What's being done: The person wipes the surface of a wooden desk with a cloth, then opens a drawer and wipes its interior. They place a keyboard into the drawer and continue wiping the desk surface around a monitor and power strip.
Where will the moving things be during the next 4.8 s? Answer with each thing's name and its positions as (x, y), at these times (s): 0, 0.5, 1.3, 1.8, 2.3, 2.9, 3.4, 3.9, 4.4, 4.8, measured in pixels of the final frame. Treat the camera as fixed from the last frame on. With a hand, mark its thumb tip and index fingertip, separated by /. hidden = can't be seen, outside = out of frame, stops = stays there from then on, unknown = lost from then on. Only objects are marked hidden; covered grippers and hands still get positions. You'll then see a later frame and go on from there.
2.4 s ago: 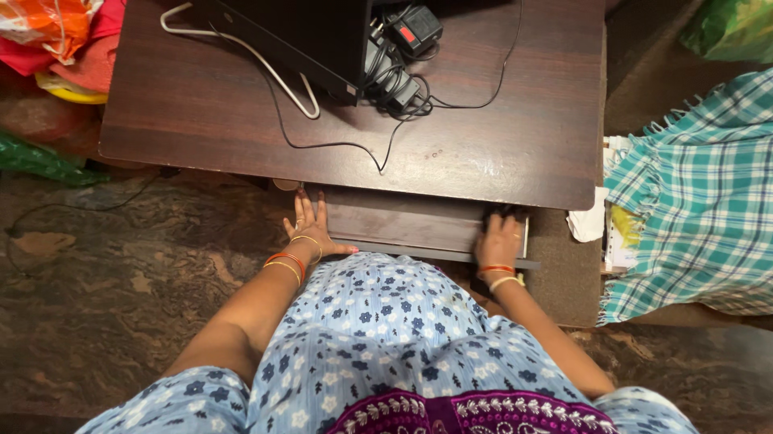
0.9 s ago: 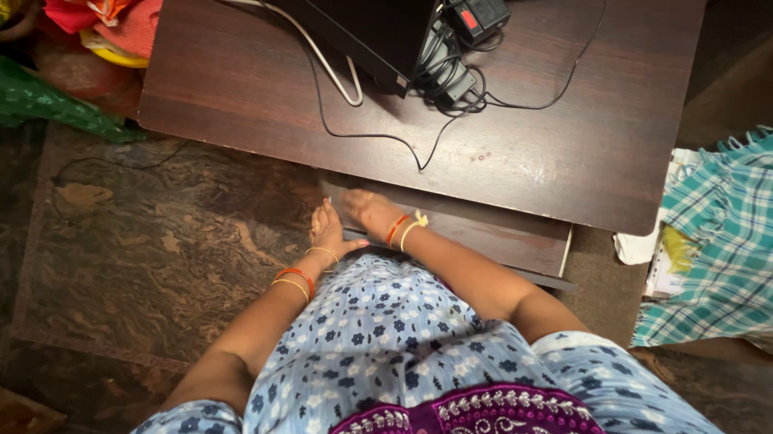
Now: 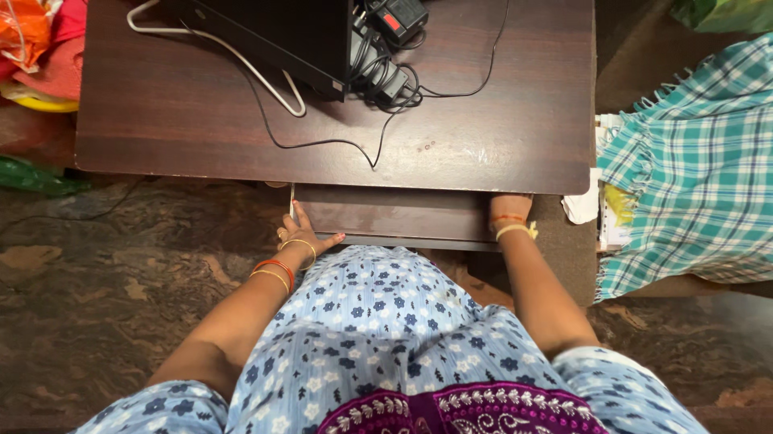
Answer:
small grey-brown cloth: (363, 199) (399, 198) (382, 207) (370, 212) hidden hidden (396, 207) (431, 212) (468, 217) (426, 218)
right hand: (501, 192)/(504, 183) (394, 218)/(391, 215) (594, 227)/(595, 236) (383, 244)/(365, 232) (459, 183)/(466, 175) (318, 196)/(310, 184) (398, 210)/(391, 206) (435, 208)/(433, 216) (464, 221)/(457, 211) (417, 234)/(414, 224)

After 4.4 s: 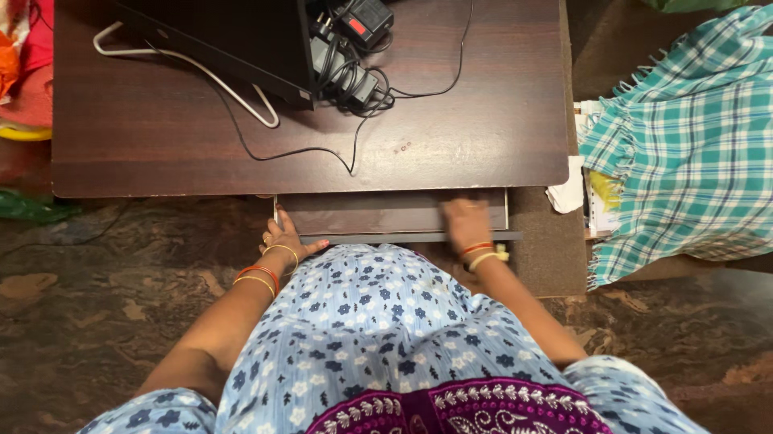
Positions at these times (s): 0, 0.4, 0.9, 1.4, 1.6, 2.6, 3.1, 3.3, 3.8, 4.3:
small grey-brown cloth: (457, 210) (414, 214) (526, 221) (396, 224) (326, 233) (572, 232) (449, 213) (376, 214) (303, 222) (420, 211)
left hand: (330, 245)/(279, 207) (331, 241)/(282, 206) (328, 243)/(279, 208) (331, 241)/(282, 206) (327, 245)/(284, 206) (326, 239)/(286, 206) (326, 237)/(284, 203) (310, 214)/(271, 199) (297, 218)/(265, 200) (322, 228)/(299, 203)
right hand: (453, 213)/(445, 205) (406, 230)/(402, 221) (531, 224)/(532, 221) (390, 229)/(380, 221) (335, 243)/(316, 226) (572, 225)/(574, 224) (443, 235)/(436, 219) (371, 246)/(356, 225) (303, 241)/(294, 236) (424, 229)/(422, 212)

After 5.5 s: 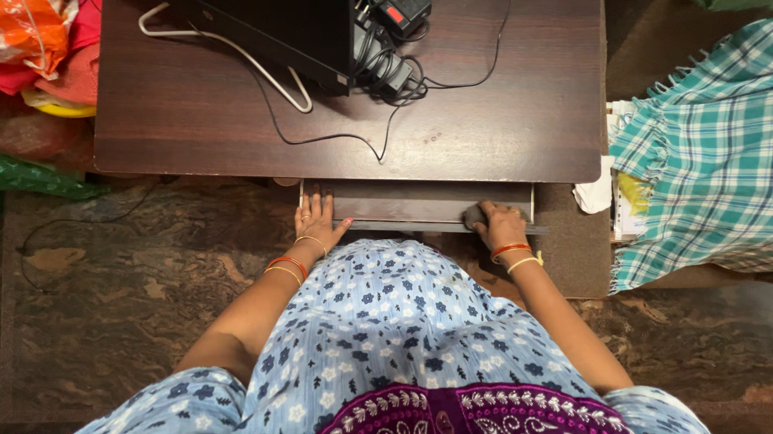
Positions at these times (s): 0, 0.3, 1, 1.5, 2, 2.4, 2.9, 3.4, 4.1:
small grey-brown cloth: (478, 216) (438, 215) (380, 205) (582, 235) (430, 225) (390, 185) (546, 199) (403, 202) (465, 182)
wooden sliding keyboard drawer: (417, 205) (431, 210) (445, 199) (448, 193) (453, 189) (455, 191) (456, 197) (444, 203) (442, 200)
left hand: (350, 221)/(329, 193) (334, 217)/(320, 189) (344, 223)/(344, 192) (348, 220)/(354, 182) (352, 215)/(358, 172) (356, 213)/(358, 191) (362, 221)/(362, 197) (344, 208)/(347, 197) (357, 224)/(364, 217)
right hand: (475, 227)/(481, 206) (436, 222)/(443, 204) (390, 226)/(374, 222) (582, 228)/(601, 226) (440, 222)/(429, 215) (394, 206)/(388, 190) (545, 201)/(545, 195) (414, 217)/(402, 206) (465, 194)/(465, 193)

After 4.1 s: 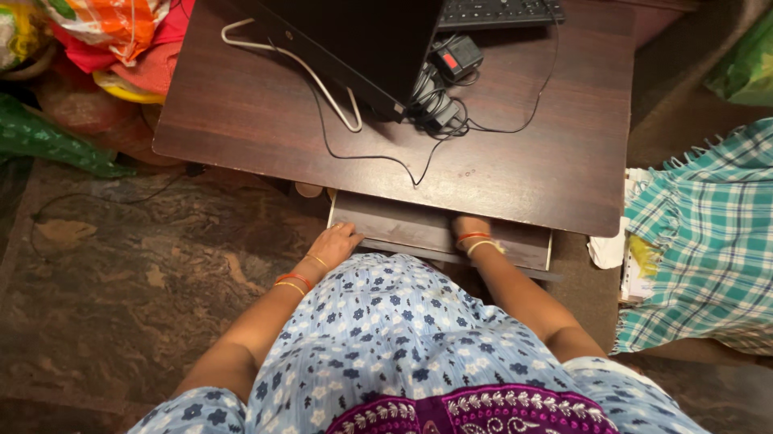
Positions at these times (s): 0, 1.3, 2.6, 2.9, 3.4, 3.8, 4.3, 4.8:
small grey-brown cloth: (464, 221) (352, 221) hidden hidden (429, 222) (525, 242) (394, 231) (519, 240)
left hand: (354, 243)/(362, 237) (348, 257)/(345, 249) (335, 264)/(340, 207) (336, 263)/(342, 207) (338, 261)/(343, 207) (341, 255)/(345, 205) (340, 243)/(344, 210) (342, 239)/(345, 209)
right hand: (462, 232)/(461, 231) (382, 233)/(354, 235) (494, 224)/(506, 211) (500, 223)/(503, 214) (425, 228)/(424, 227) (526, 243)/(523, 245) (404, 241)/(397, 225) (511, 246)/(509, 248)

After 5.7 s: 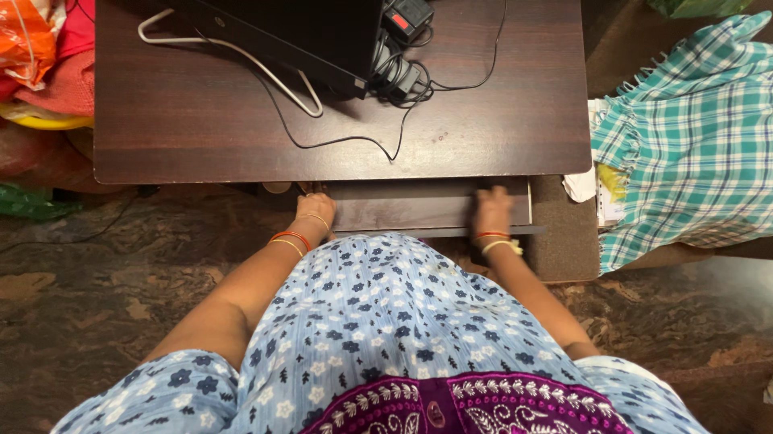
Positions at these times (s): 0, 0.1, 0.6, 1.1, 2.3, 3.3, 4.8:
small grey-brown cloth: (487, 195) (437, 199) (502, 192) (526, 187) (408, 215) (445, 198) (406, 199)
right hand: (487, 204)/(482, 194) (436, 213)/(430, 205) (498, 198)/(493, 191) (518, 206)/(519, 200) (406, 226)/(402, 216) (480, 194)/(495, 177) (398, 236)/(390, 210)

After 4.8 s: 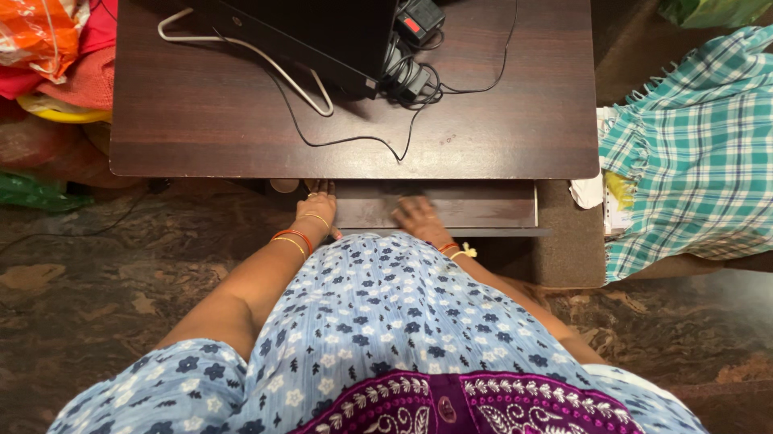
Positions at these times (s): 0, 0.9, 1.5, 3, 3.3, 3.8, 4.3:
small grey-brown cloth: (407, 204) (413, 205) (516, 182) (326, 196) hidden hidden hidden
left hand: (339, 242)/(328, 198) (340, 243)/(331, 185) (345, 237)/(335, 182) (328, 237)/(305, 214) stops
right hand: (398, 240)/(391, 214) (409, 236)/(412, 216) (494, 182)/(508, 181) (344, 201)/(351, 190) (430, 158)/(435, 151) (366, 173)/(373, 166) (407, 160)/(413, 153)

